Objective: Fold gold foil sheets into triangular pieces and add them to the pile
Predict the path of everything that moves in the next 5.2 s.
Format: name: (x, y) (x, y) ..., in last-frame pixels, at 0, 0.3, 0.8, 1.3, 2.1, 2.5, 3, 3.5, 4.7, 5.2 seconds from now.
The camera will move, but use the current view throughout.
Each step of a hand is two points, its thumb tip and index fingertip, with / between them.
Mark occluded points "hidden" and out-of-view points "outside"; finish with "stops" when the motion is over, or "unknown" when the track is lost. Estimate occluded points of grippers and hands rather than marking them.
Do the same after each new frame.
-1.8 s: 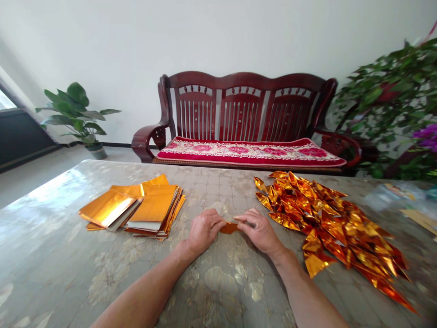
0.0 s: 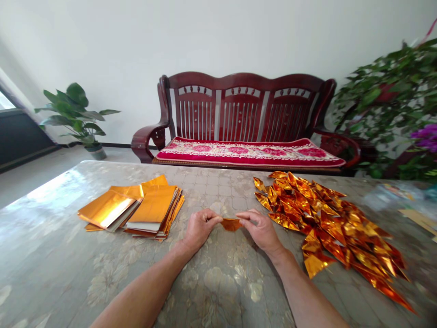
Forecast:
folded gold foil piece: (231, 224) (231, 224) (231, 222) (231, 227) (228, 221) (230, 220) (229, 221) (228, 220) (227, 220) (228, 216)
left hand: (219, 216)/(219, 222) (218, 216)/(218, 222) (218, 217)/(222, 219) (224, 221)/(227, 225) (218, 215)/(220, 220) (219, 216)/(219, 219) (224, 220)/(222, 224) (226, 222)/(223, 224) (227, 222)/(227, 224) (210, 208)/(214, 204)
right hand: (241, 220)/(236, 216) (240, 219)/(236, 216) (241, 218)/(236, 216) (235, 220)/(235, 226) (238, 218)/(237, 221) (242, 215)/(239, 219) (233, 219)/(230, 216) (233, 221)/(228, 218) (231, 223)/(225, 219) (240, 212)/(237, 211)

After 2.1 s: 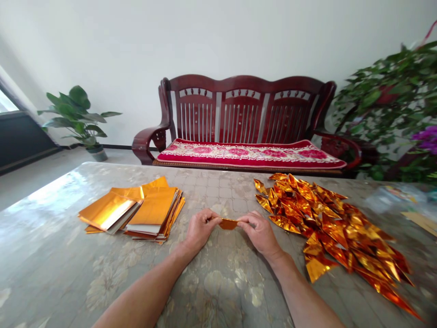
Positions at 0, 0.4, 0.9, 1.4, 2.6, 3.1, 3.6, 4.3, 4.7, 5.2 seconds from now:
left hand: (219, 218)/(221, 223) (219, 219)/(219, 222) (224, 223)/(223, 226) (227, 224)/(224, 226) (227, 225)/(228, 226) (211, 211)/(215, 207) (221, 212)/(223, 208) (223, 218)/(227, 209) (223, 218)/(225, 215) (221, 215)/(218, 213)
right hand: (239, 221)/(237, 224) (243, 218)/(240, 222) (234, 222)/(231, 219) (234, 224)/(229, 220) (232, 226)/(225, 221) (241, 214)/(238, 213) (243, 211)/(241, 211) (241, 212)/(239, 213) stops

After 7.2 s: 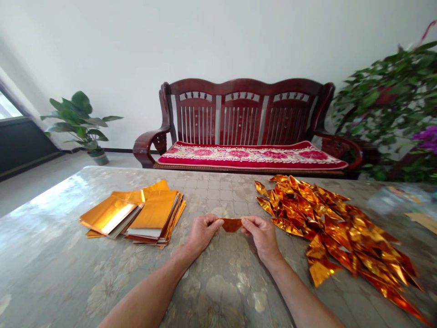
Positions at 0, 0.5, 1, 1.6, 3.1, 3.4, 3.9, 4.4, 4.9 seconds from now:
left hand: (222, 220)/(219, 232) (222, 219)/(216, 232) (222, 219)/(218, 233) (221, 217)/(223, 225) (217, 219)/(222, 215) (216, 218)/(219, 222) (218, 221)/(222, 223) (219, 223)/(223, 225) (222, 223)/(229, 225)

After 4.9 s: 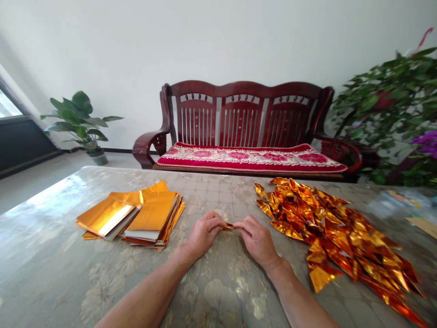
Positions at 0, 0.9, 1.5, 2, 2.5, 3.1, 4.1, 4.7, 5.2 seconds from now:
left hand: (221, 226)/(228, 228) (220, 227)/(227, 229) (221, 227)/(226, 228) (221, 226)/(225, 228) (213, 229)/(225, 229) (223, 231)/(228, 232) (225, 234)/(230, 234) stops
right hand: (240, 226)/(232, 227) (241, 229)/(228, 229) (236, 231)/(231, 232) (242, 235)/(230, 227) (239, 232)/(226, 229) (235, 231)/(228, 232) (234, 233)/(228, 234) stops

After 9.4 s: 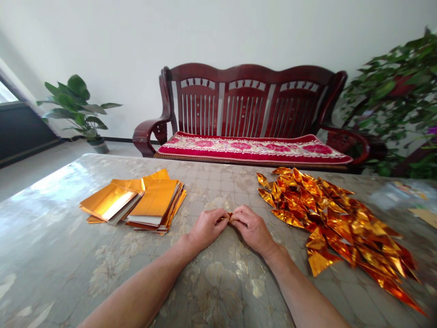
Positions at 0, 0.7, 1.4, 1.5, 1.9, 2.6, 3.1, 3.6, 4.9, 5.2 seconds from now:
left hand: (226, 219)/(228, 224) (225, 219)/(228, 225) (227, 217)/(230, 221) (226, 217)/(230, 220) (221, 215)/(229, 216) (221, 212)/(225, 214) (222, 214)/(225, 213) (222, 212)/(229, 210) (227, 217)/(231, 221) (228, 217)/(231, 222)
right hand: (233, 220)/(230, 223) (233, 220)/(230, 224) (234, 219)/(230, 221) (234, 218)/(229, 220) (244, 222)/(229, 216) (238, 215)/(226, 213) (235, 217)/(226, 213) (234, 218)/(227, 214) (237, 216)/(232, 220) (237, 217)/(233, 221)

